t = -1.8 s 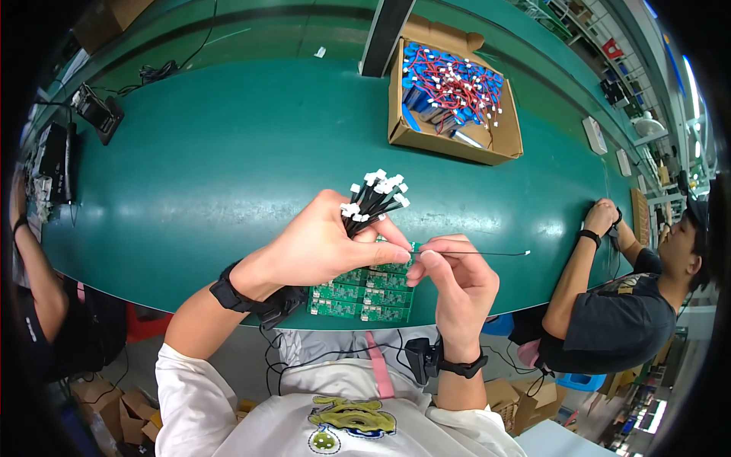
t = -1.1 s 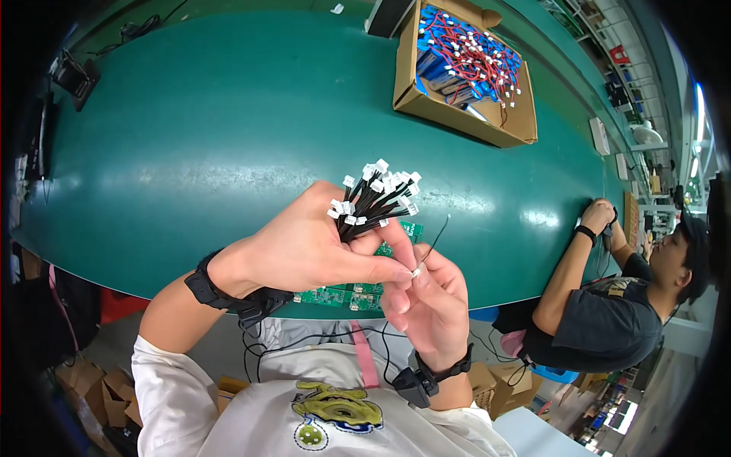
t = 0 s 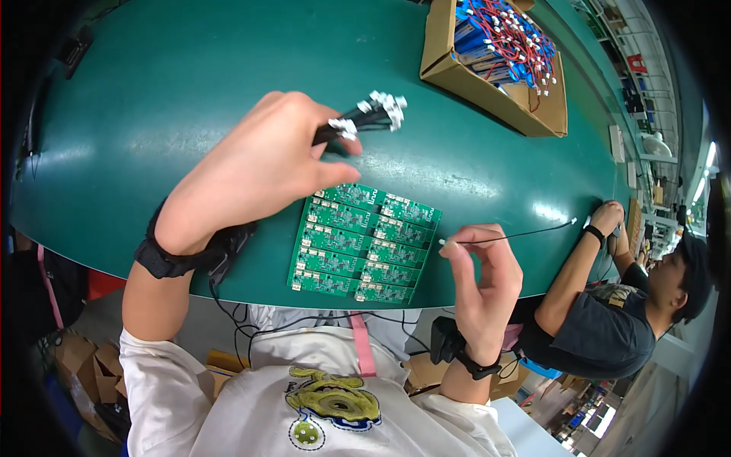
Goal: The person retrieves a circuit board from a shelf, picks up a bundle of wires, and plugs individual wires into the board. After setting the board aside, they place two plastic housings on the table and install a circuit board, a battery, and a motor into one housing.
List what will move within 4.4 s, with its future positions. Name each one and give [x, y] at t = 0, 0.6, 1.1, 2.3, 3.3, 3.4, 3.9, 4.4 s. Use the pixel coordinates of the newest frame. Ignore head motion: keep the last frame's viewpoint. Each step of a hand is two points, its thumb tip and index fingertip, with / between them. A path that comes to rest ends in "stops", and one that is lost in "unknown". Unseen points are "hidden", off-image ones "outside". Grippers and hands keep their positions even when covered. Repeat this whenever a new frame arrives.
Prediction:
bundle of black wires with white connectors: [333, 131] [369, 162] [385, 157] [394, 151] [356, 133] [362, 139] [351, 129] [352, 136]
black wire with white connectors: [508, 236] [472, 203] [471, 234] [465, 197] [441, 171] stops
left hand: [345, 173]/[337, 154] [355, 197]/[348, 181] [355, 192]/[347, 179] [356, 186]/[346, 177] [384, 158]/[400, 192] [387, 166]/[405, 205] [391, 155]/[400, 196] [402, 159]/[399, 205]
right hand: [452, 245]/[456, 241] [419, 207]/[419, 200] [425, 211]/[423, 203] [430, 196]/[418, 187] [430, 144]/[426, 131] [412, 149]/[410, 139] [428, 178]/[433, 158] [440, 181]/[450, 158]

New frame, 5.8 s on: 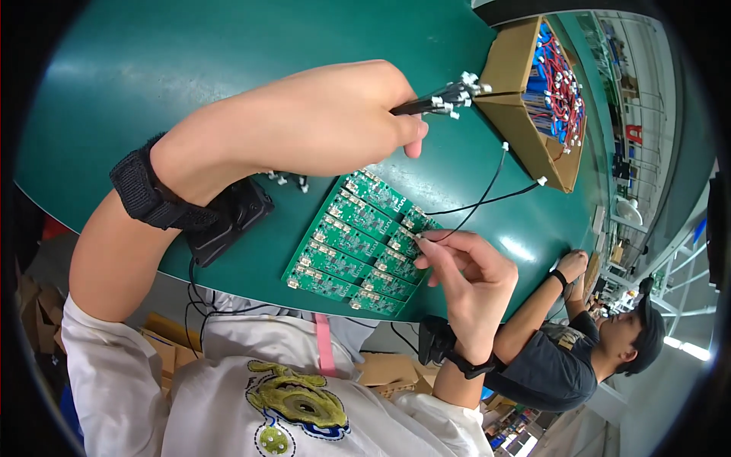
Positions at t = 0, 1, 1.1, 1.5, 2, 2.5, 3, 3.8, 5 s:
bundle of black wires with white connectors: [409, 107] [423, 145] [424, 145] [423, 145] [427, 143] [424, 142] [417, 138] [442, 181] [440, 184]
black wire with white connectors: [480, 201] [484, 213] [484, 213] [488, 214] [465, 198] [456, 196] [467, 191] hidden hidden
left hand: [421, 127]/[398, 150] [373, 167]/[352, 159] [377, 168]/[353, 161] [379, 164]/[355, 158] [377, 165]/[357, 158] [366, 164]/[359, 157] [374, 182]/[365, 162] [468, 222]/[444, 256] [464, 225]/[435, 243]
right hand: [425, 249]/[426, 243] [431, 246]/[434, 239] [432, 248]/[434, 238] [430, 246]/[433, 239] [439, 239]/[437, 236] [442, 235]/[439, 229] [439, 238]/[439, 231] [492, 218]/[511, 194] [473, 259]/[489, 257]

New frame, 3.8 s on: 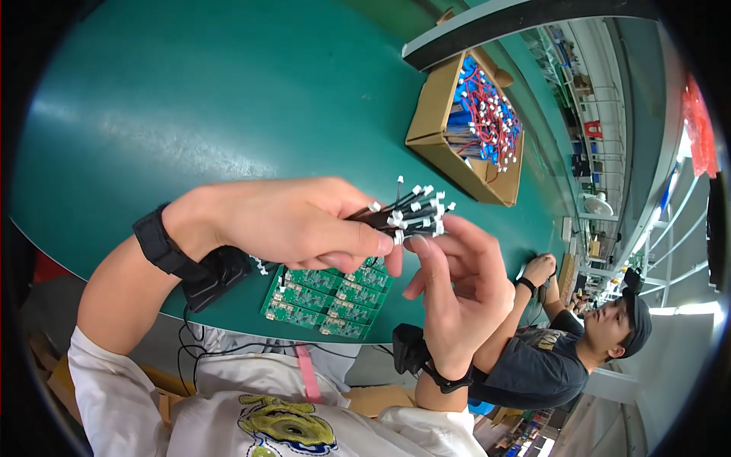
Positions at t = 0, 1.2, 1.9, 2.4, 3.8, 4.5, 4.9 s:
bundle of black wires with white connectors: [372, 219] [374, 221] [344, 161] [363, 185] [375, 190] [380, 191] [380, 170]
black wire with white connectors: hidden [382, 271] [369, 285] [366, 284] [356, 281] [359, 279] [392, 292]
left hand: [394, 247]/[384, 277] [395, 251]/[380, 268] [350, 184]/[335, 196] [335, 215]/[315, 209] [334, 205]/[323, 201] [320, 214]/[309, 212] [387, 215]/[373, 228]
right hand: [425, 242]/[437, 219] [407, 276]/[416, 272] [380, 292]/[379, 287] [381, 289]/[377, 285] [380, 283]/[371, 280] [380, 282]/[374, 280] [413, 266]/[419, 252]

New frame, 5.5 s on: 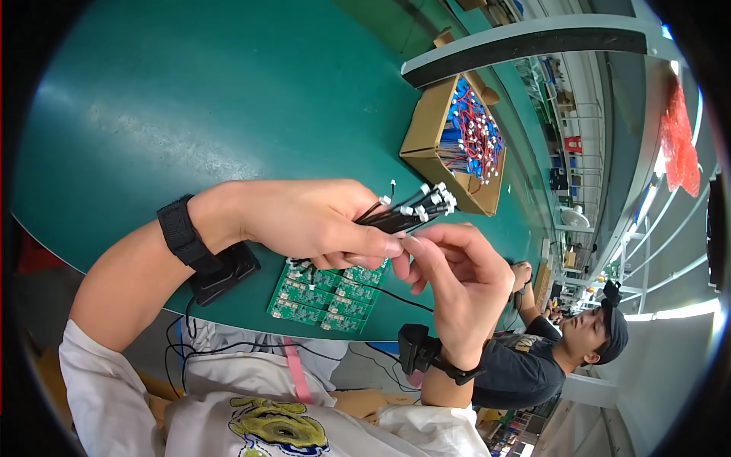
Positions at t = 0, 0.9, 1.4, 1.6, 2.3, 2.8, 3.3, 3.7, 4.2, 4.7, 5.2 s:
bundle of black wires with white connectors: [379, 223] [375, 199] [373, 184] [372, 190] [384, 196] [391, 196] [388, 199] [399, 194] [392, 219] [388, 236] [374, 214]
green circuit board panel: [327, 291] [327, 291] [327, 291] [327, 291] [326, 278] [325, 280] [324, 281] [333, 277] [328, 290] stops
black wire with white connectors: hidden [459, 277] [365, 303] [359, 301] [358, 298] [356, 294] [357, 302] [366, 293] [381, 321] stops
left hand: [399, 254]/[387, 280] [398, 209]/[399, 241] [356, 204]/[341, 218] [353, 208]/[328, 211] [334, 215]/[318, 213] [332, 201]/[325, 196] [314, 220]/[307, 209] [350, 213]/[337, 206] [412, 249]/[394, 277] [412, 264]/[393, 294] [410, 249]/[403, 268]
right hand: [416, 241]/[422, 234] [441, 282]/[443, 270] [374, 311]/[370, 303] [367, 311]/[363, 304] [369, 304]/[363, 300] [366, 300]/[358, 297] [365, 303]/[359, 304] [375, 303]/[371, 297] [425, 251]/[428, 245] [426, 249]/[426, 239] [429, 250]/[431, 249]

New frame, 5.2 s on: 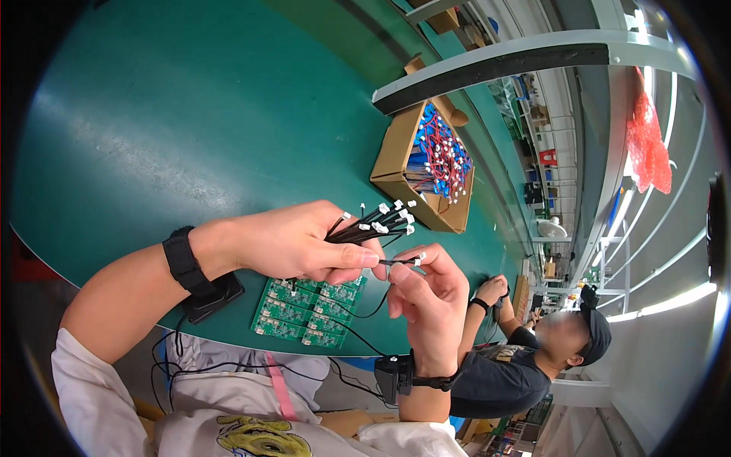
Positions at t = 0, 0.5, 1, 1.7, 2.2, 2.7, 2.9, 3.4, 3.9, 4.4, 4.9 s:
bundle of black wires with white connectors: [346, 234] [343, 233] [344, 232] [343, 179] [356, 206] [363, 216] [369, 219] [358, 223] [353, 225] [352, 227] [349, 231]
green circuit board panel: [308, 307] [308, 307] [308, 307] [308, 307] [308, 307] [297, 298] [298, 297] [293, 300] [289, 301] [285, 300] [283, 304]
black wire with white connectors: [394, 262] [395, 263] [385, 273] [429, 345] [333, 339] [324, 333] [322, 331] [318, 329] [320, 329] stops
left hand: [380, 264]/[375, 282] [382, 270]/[372, 271] [381, 255]/[377, 256] [359, 191]/[362, 211] [325, 236]/[311, 226] [305, 249]/[299, 234] [309, 228]/[305, 223] [307, 228]/[302, 226] [299, 234]/[293, 230] [292, 234]/[284, 230] [285, 234]/[278, 228]
right hand: [397, 265]/[400, 264] [397, 271]/[404, 261] [398, 279]/[403, 270] [447, 385]/[452, 379] [349, 351]/[341, 345] [344, 338]/[335, 333] [343, 336]/[334, 331] [339, 331]/[329, 327] [341, 330]/[333, 328] stops

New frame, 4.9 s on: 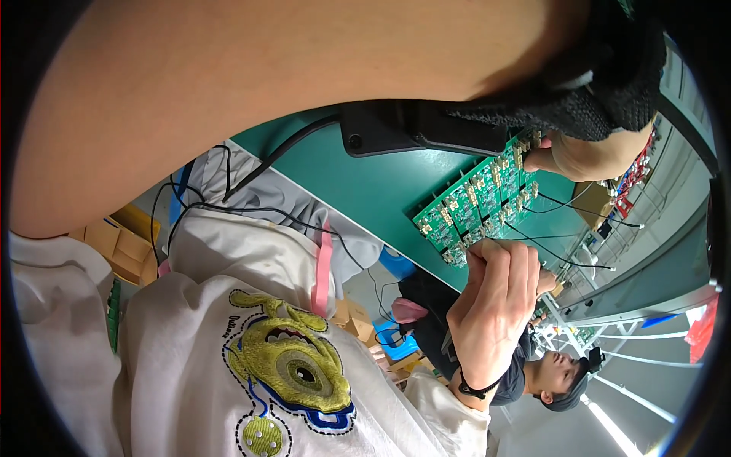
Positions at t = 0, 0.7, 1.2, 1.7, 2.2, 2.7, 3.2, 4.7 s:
bundle of black wires with white connectors: [611, 186] [605, 178] [601, 179] [624, 147] [629, 164] [595, 45] [561, 102] [581, 112]
green circuit board panel: [480, 203] [484, 199] [487, 204] [514, 229] [514, 229] [514, 229] [504, 211] [501, 220]
black wire with white connectors: [469, 249] [481, 258] [472, 249] [546, 285] stops
black wire with white connectors: hidden hidden hidden hidden [640, 234] [609, 221] [531, 143] [537, 137]
left hand: [517, 109]/[513, 95] [518, 123]/[517, 105] [526, 136]/[525, 116] [623, 184]/[591, 176] [635, 198]/[603, 211] [601, 65]/[583, 74] [509, 111]/[511, 106] [517, 121]/[511, 91]
right hand: [475, 259]/[479, 252] [486, 264]/[490, 262] [471, 262]/[477, 255] [566, 322]/[585, 321] [641, 246]/[641, 227] [611, 243]/[607, 236] [542, 155]/[545, 147] [545, 150]/[545, 140]

